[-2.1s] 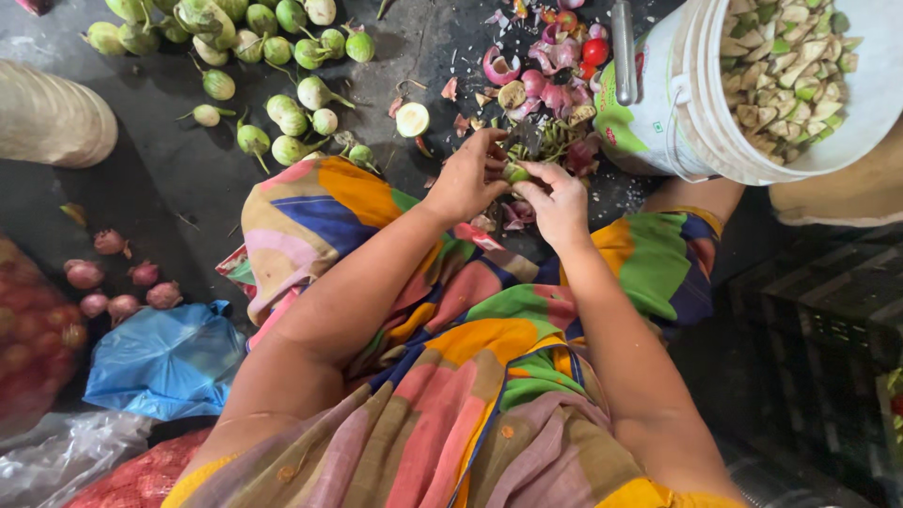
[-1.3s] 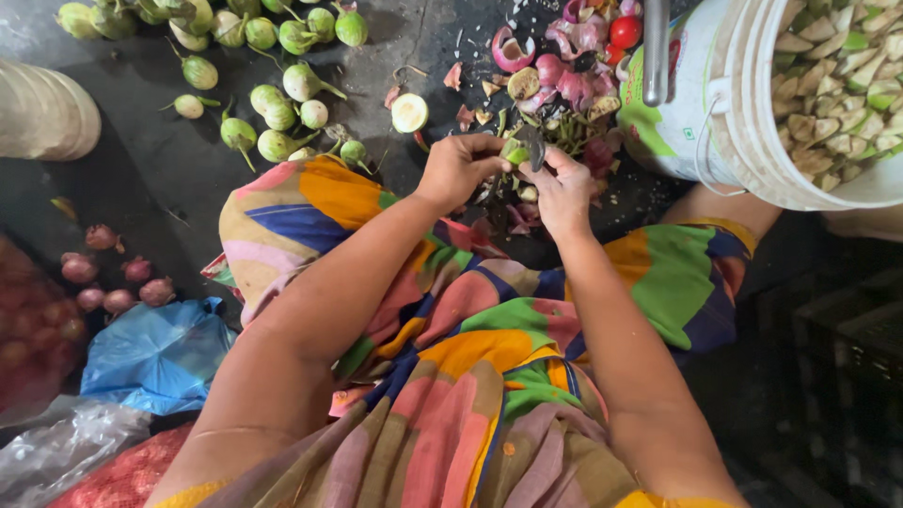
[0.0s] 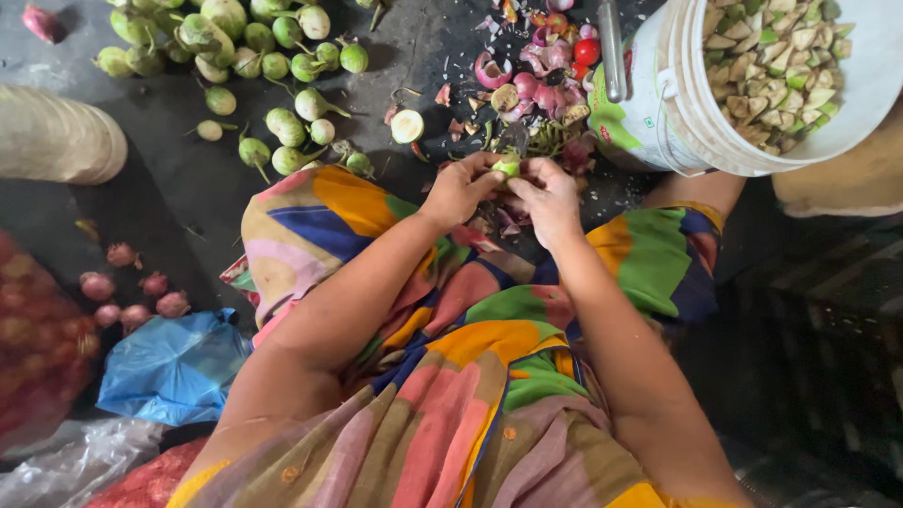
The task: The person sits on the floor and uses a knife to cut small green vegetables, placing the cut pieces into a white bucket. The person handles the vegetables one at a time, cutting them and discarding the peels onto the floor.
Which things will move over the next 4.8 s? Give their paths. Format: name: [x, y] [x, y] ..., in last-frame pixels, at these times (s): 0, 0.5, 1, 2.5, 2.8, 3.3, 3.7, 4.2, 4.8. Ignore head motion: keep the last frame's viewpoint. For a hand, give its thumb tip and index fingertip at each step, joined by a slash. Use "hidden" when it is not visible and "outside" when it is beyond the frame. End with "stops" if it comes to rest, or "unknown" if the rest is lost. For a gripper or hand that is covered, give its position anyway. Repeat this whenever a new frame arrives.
small green eggplant piece: [506, 167] [505, 163] [504, 159] [520, 152] [516, 154] [519, 181] [674, 151] hidden hidden
green eggplant half: [406, 127] [406, 127] [406, 127] [406, 127] [406, 127] [406, 127] [433, 133] [460, 140] [519, 174]
left hand: [502, 176]/[506, 165] [502, 169]/[506, 147] [493, 164]/[493, 147] [510, 155]/[510, 139] [503, 156]/[505, 142] [512, 179]/[506, 170] [436, 126]/[419, 87] [463, 138]/[476, 123] [496, 192]/[506, 154]
right hand: [513, 179]/[512, 167] [523, 166]/[520, 151] [514, 170]/[513, 156] [528, 164]/[528, 148] [518, 165]/[520, 148] [528, 172]/[519, 167] [709, 114]/[694, 121] [685, 128]/[688, 125] [519, 194]/[524, 162]

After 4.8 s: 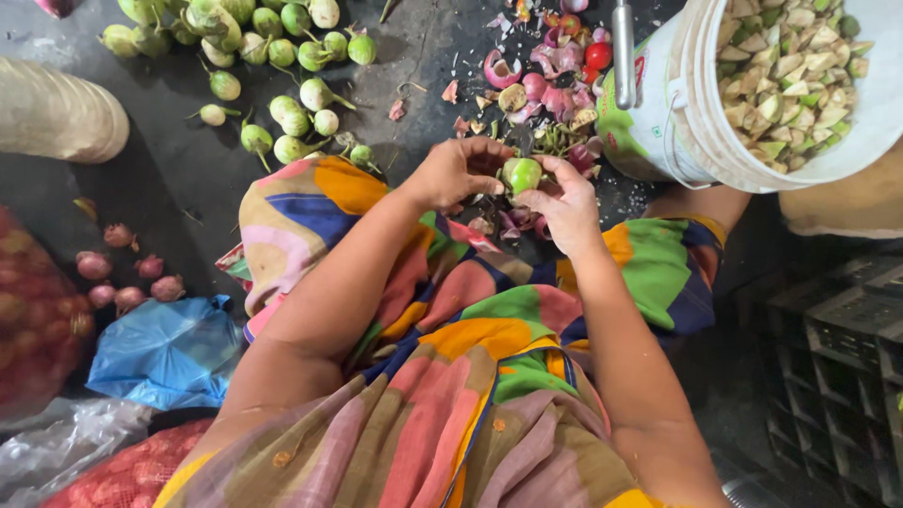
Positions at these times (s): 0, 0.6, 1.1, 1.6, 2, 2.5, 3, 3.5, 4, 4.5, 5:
green eggplant half: [522, 175] [516, 165] [511, 162] [514, 144] [509, 151] [535, 163] [519, 173] [515, 161] [506, 160] [502, 158] [502, 148]
green eggplant quarter wedge: hidden hidden hidden hidden hidden [438, 110] [428, 128] stops
left hand: [498, 192]/[510, 154] [503, 187]/[510, 141] [500, 181]/[504, 151] [507, 153]/[511, 136] [506, 144]/[504, 141] [445, 116]/[432, 99] [508, 190]/[500, 152] [501, 179]/[509, 145] [494, 173]/[499, 151] [492, 156]/[493, 152] [497, 143]/[498, 144]
right hand: [521, 195]/[528, 163] [516, 187]/[528, 154] [519, 183]/[525, 159] [531, 158]/[532, 140] [522, 153]/[524, 144] [556, 154]/[542, 156] [521, 185]/[522, 168] [521, 176]/[524, 159] [511, 177]/[514, 170] [512, 159]/[507, 158] [520, 149]/[509, 154]

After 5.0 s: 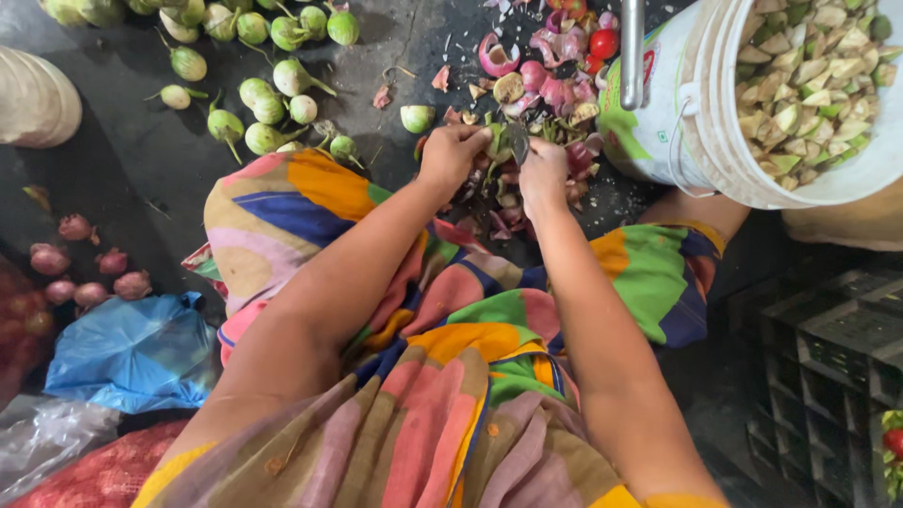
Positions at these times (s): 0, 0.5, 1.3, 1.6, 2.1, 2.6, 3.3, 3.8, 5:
green eggplant half: [497, 140] [518, 159] [517, 147] [511, 144] [514, 152] [509, 148] [514, 177] [517, 162] [513, 155]
left hand: [492, 132]/[493, 133] [508, 174]/[507, 159] [505, 151]/[510, 130] [497, 144]/[502, 132] [499, 151]/[505, 140] [497, 148]/[497, 135] [490, 179]/[494, 153] [495, 169]/[503, 128] [481, 152]/[483, 140]
right hand: [516, 140]/[505, 144] [533, 165]/[524, 154] [531, 159]/[531, 142] [522, 155]/[522, 142] [525, 159]/[528, 141] [515, 151]/[519, 136] [510, 186]/[514, 171] [515, 170]/[520, 157] [500, 148]/[500, 136]

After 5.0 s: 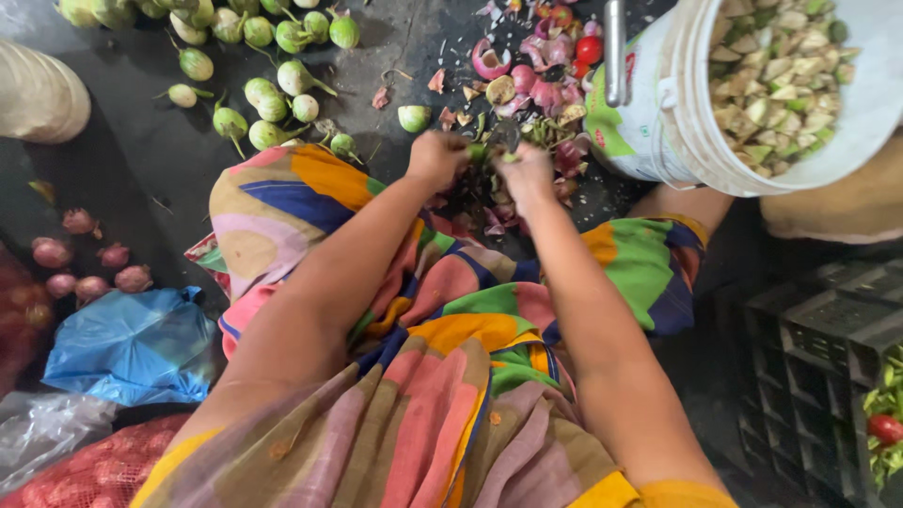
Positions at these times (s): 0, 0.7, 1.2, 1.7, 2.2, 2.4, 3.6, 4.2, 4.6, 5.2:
green eggplant half: [505, 158] [507, 146] [495, 164] [522, 167] [786, 105] hidden hidden hidden hidden hidden
green eggplant quarter wedge: [413, 119] [413, 119] [413, 119] hidden hidden hidden [488, 153] [499, 151] [486, 159] [491, 123]
left hand: [474, 155]/[476, 144] [494, 148]/[496, 133] [484, 160]/[484, 149] [454, 125]/[457, 116] [429, 139]/[423, 116] [423, 112]/[413, 102] [480, 164]/[485, 135] [491, 162]/[492, 138] [481, 147]/[475, 161] [486, 121]/[486, 112]
right hand: [492, 152]/[493, 140] [511, 155]/[518, 142] [499, 154]/[495, 147] [517, 181]/[526, 154] outside [735, 146]/[745, 141] [505, 172]/[509, 150] [510, 163]/[507, 151] [490, 153]/[486, 152] [503, 131]/[500, 120]

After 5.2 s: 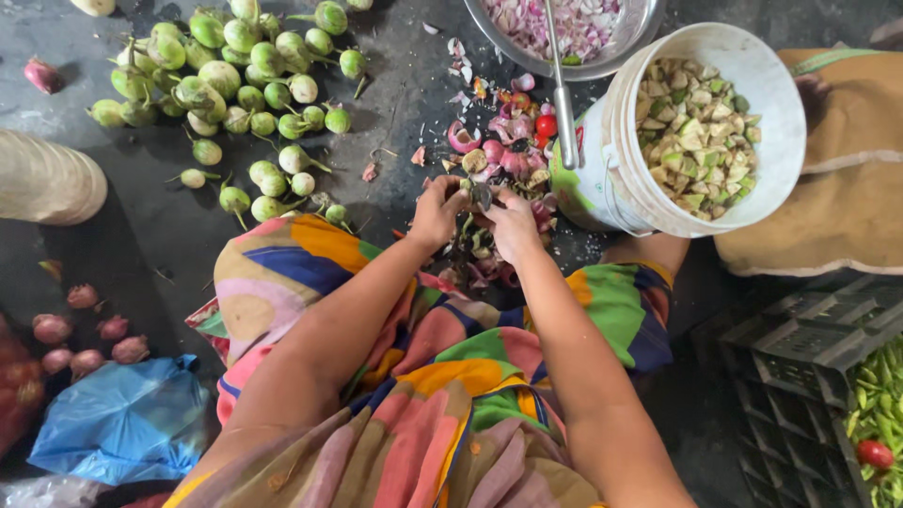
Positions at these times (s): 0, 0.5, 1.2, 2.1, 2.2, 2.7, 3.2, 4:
green eggplant quarter wedge: [468, 192] [465, 201] [478, 213] [468, 221] [470, 219] [448, 217] [475, 236] [481, 216]
left hand: [464, 191]/[464, 182] [460, 189]/[463, 187] [467, 219]/[466, 199] [459, 220]/[459, 210] [461, 221]/[459, 210] [446, 215]/[443, 209] [465, 244]/[467, 216] [473, 215]/[474, 201]
right hand: [479, 198]/[476, 188] [477, 199]/[473, 190] [494, 217]/[491, 206] [483, 226]/[478, 210] [472, 228]/[475, 210] [457, 213]/[453, 202] [484, 225]/[478, 224] [496, 216]/[498, 205]

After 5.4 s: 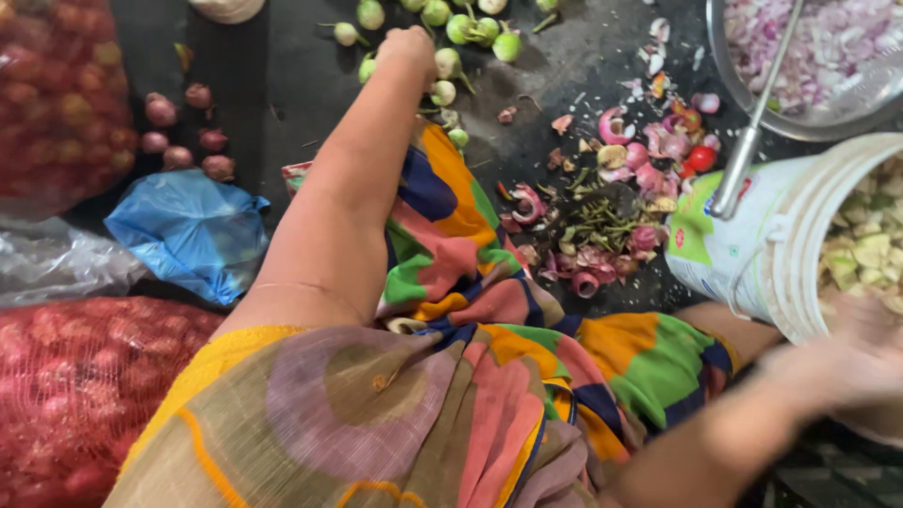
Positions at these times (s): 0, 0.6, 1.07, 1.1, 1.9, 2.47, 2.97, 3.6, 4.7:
small round green eggplant: hidden [579, 199] [581, 201] [581, 200] [557, 199] [593, 221] [584, 214] [580, 210] [613, 227]
left hand: [428, 81]/[415, 40] [557, 221]/[581, 177] [558, 219]/[580, 185] [556, 219]/[580, 185] [543, 215]/[556, 178] [567, 230]/[601, 195] [566, 225]/[581, 199] [574, 203]/[575, 199] [548, 156]/[548, 136]

